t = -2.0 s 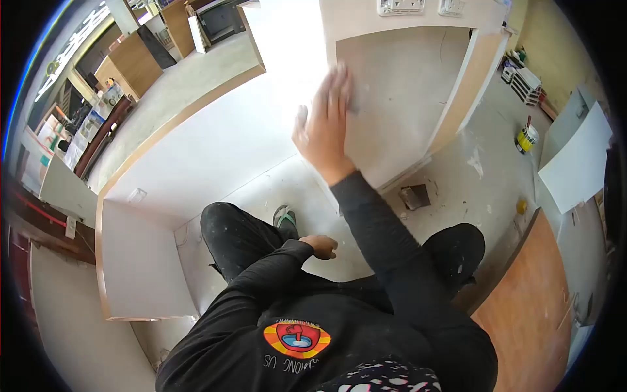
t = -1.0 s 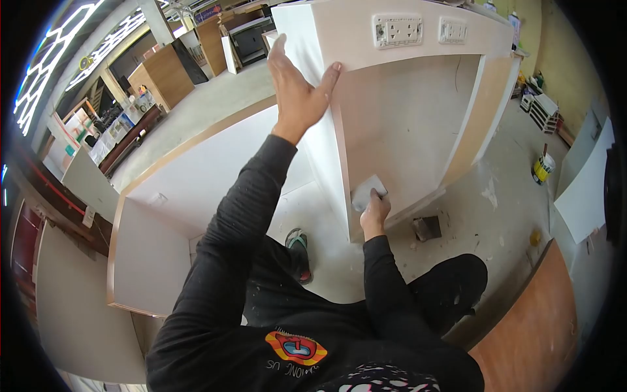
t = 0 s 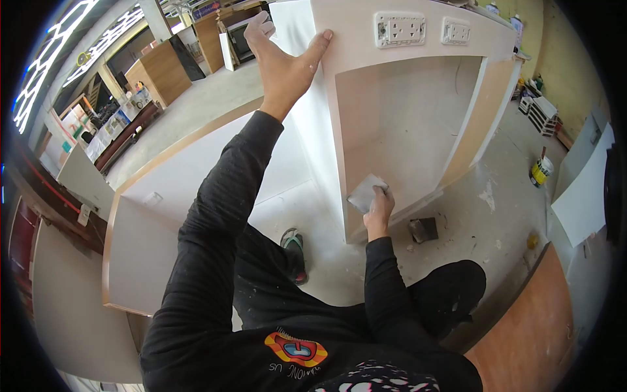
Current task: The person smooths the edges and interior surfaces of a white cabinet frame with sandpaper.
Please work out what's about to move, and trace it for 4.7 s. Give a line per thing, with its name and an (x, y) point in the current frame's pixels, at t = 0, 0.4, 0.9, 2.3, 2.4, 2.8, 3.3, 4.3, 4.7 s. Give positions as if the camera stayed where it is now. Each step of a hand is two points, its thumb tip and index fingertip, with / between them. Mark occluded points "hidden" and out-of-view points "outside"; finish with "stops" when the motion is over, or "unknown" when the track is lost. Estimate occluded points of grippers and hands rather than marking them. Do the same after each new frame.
folded grey sandpaper: (366, 193) (366, 193) (366, 194) (363, 193) (363, 193) (367, 191) (372, 193) (381, 186) (392, 190)
left hand: (334, 38)/(267, 11) (343, 29)/outside (375, 86)/(378, 27) (418, 50)/(430, 8) (433, 55)/(443, 15) (426, 73)/(442, 38) (419, 85)/(438, 49) (412, 84)/(437, 53) (419, 79)/(441, 49)
right hand: (376, 185)/(377, 180) (373, 185)/(373, 181) (374, 187)/(374, 182) (372, 184)/(372, 179) (371, 185)/(371, 179) (371, 185)/(373, 180) (377, 185)/(378, 181) (392, 183)/(391, 180) (408, 189)/(401, 180)

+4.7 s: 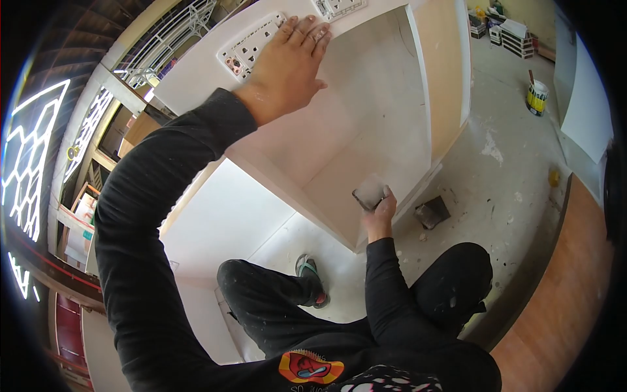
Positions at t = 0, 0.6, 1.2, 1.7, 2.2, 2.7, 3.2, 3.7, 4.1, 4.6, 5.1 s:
folded grey sandpaper: (370, 192) (367, 186) (305, 24) (309, 41) (293, 10) (316, 39) (302, 15) (360, 42) (408, 8) (377, 16) (352, 26)
left hand: (322, 75)/(326, 30) (325, 82)/(321, 32) (331, 271)/(334, 254) (332, 280)/(335, 263) (329, 283)/(333, 263) (328, 282)/(333, 263) (332, 280)/(337, 262) (325, 282)/(330, 264) (326, 281)/(331, 263) (330, 281)/(333, 263) (331, 280)/(336, 262)
right hand: (387, 185)/(377, 177) (380, 177)/(377, 171) (315, 38)/(310, 13) (315, 64)/(307, 28) (284, 41)/outside (325, 60)/(317, 26) (308, 48)/(306, 13) (369, 60)/(375, 33) (406, 16)/outside (368, 34)/(380, 9) (346, 44)/(360, 22)

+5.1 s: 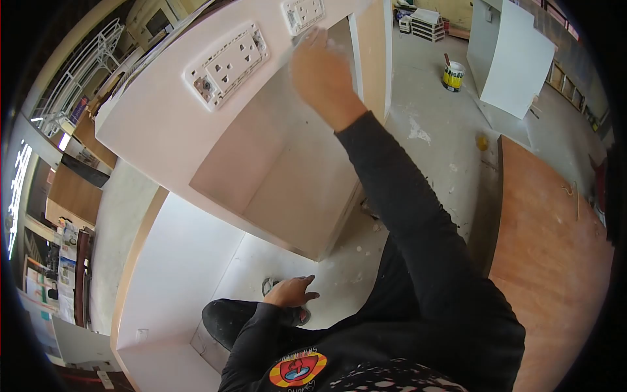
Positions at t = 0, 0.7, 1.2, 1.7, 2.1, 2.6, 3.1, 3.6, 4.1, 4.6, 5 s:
folded grey sandpaper: (308, 37) (310, 33) (292, 48) (310, 33) (315, 30) (325, 27) (341, 19) (333, 25) (336, 14) outside outside
right hand: (301, 57)/(317, 33) (309, 53)/(321, 31) (291, 72)/(299, 41) (305, 48)/(321, 27) (307, 46)/(325, 22) (318, 43)/(333, 14) (334, 32)/(350, 2) (347, 23)/(334, 16) (327, 33)/(347, 12) outside outside

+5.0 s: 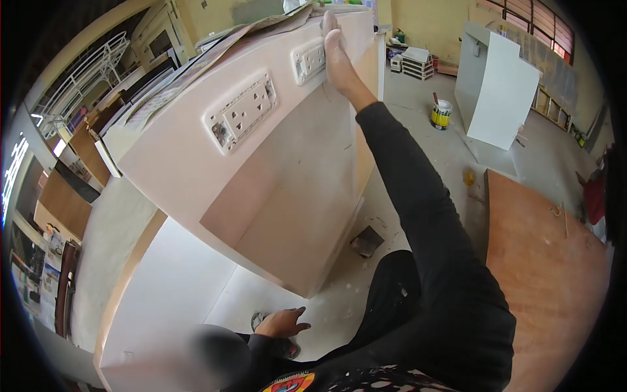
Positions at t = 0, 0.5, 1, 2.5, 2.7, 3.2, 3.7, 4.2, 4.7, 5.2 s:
folded grey sandpaper: (327, 24) (351, 26) (346, 41) (361, 132) (349, 187) (308, 250) (235, 221) (265, 267) (255, 251) (236, 244)
left hand: (309, 325)/(303, 309) (311, 329)/(306, 312) (312, 328)/(307, 311) (258, 280)/(243, 272) (208, 230)/(142, 230) (281, 272)/(224, 264) (230, 285)/(177, 263) (205, 283)/(175, 271) (209, 283)/(179, 271) (217, 287)/(185, 273)
right hand: (330, 32)/(330, 16) (348, 29)/(349, 18) (340, 46)/(342, 31) (368, 124)/(364, 120) (349, 183)/(349, 175) (306, 244)/(304, 239) (215, 224)/(232, 216) (248, 253)/(262, 247) (239, 234)/(257, 238) (228, 239)/(235, 237)

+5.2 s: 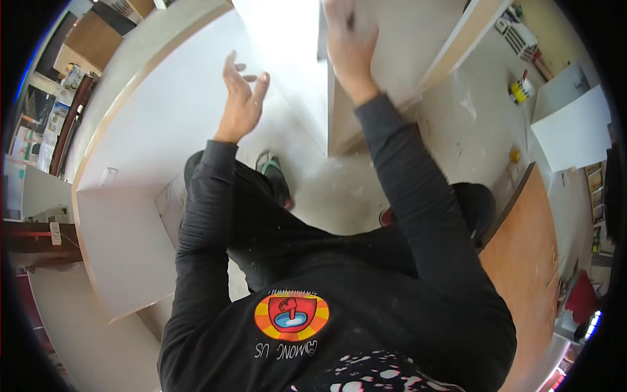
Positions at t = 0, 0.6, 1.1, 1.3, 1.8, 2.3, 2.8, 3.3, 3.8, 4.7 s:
folded grey sandpaper: (325, 31) (337, 75) (336, 88) (341, 80) (365, 108) (337, 120) (334, 129) (321, 97) (331, 127) (326, 147)
left hand: (267, 77)/(232, 56) (260, 78)/(233, 56) (284, 84)/(265, 60) (292, 85)/(283, 66) (330, 126)/(327, 112) (325, 155)/(335, 140) (310, 140)/(333, 126) (274, 83)/(270, 73) (251, 86)/(262, 71) (298, 100)/(290, 82)
right hand: (320, 21)/(327, 24) (353, 61)/(349, 49) (341, 108)/(349, 87) (343, 101)/(356, 83) (371, 110)/(374, 106) (338, 132)/(344, 114) (337, 140)/(342, 113) (317, 106)/(343, 81) (319, 131)/(344, 119) (306, 152)/(330, 148)

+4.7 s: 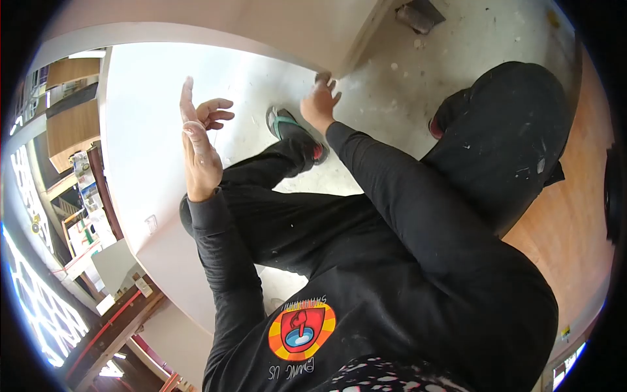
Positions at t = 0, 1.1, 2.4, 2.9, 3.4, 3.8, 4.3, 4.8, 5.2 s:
folded grey sandpaper: (322, 77) (329, 80) (356, 37) (367, 16) (368, 16) (377, 3) (377, 9) (381, 5) (352, 55)
left hand: (185, 122)/(193, 76) (242, 91)/(228, 63) (252, 88)/(237, 80) (264, 106)/(252, 94) (271, 114)/(261, 96) (267, 109)/(254, 104) (269, 107)/(258, 98) (274, 107)/(259, 105) (278, 103)/(262, 104)
right hand: (303, 95)/(328, 75) (316, 90)/(333, 79) (339, 58)/(342, 53) (346, 28)/(347, 26) (355, 16)/(363, 7) (361, 13)/(362, 4) (360, 27)/(363, 24) (368, 8)/(370, 5) (349, 56)/(362, 44)

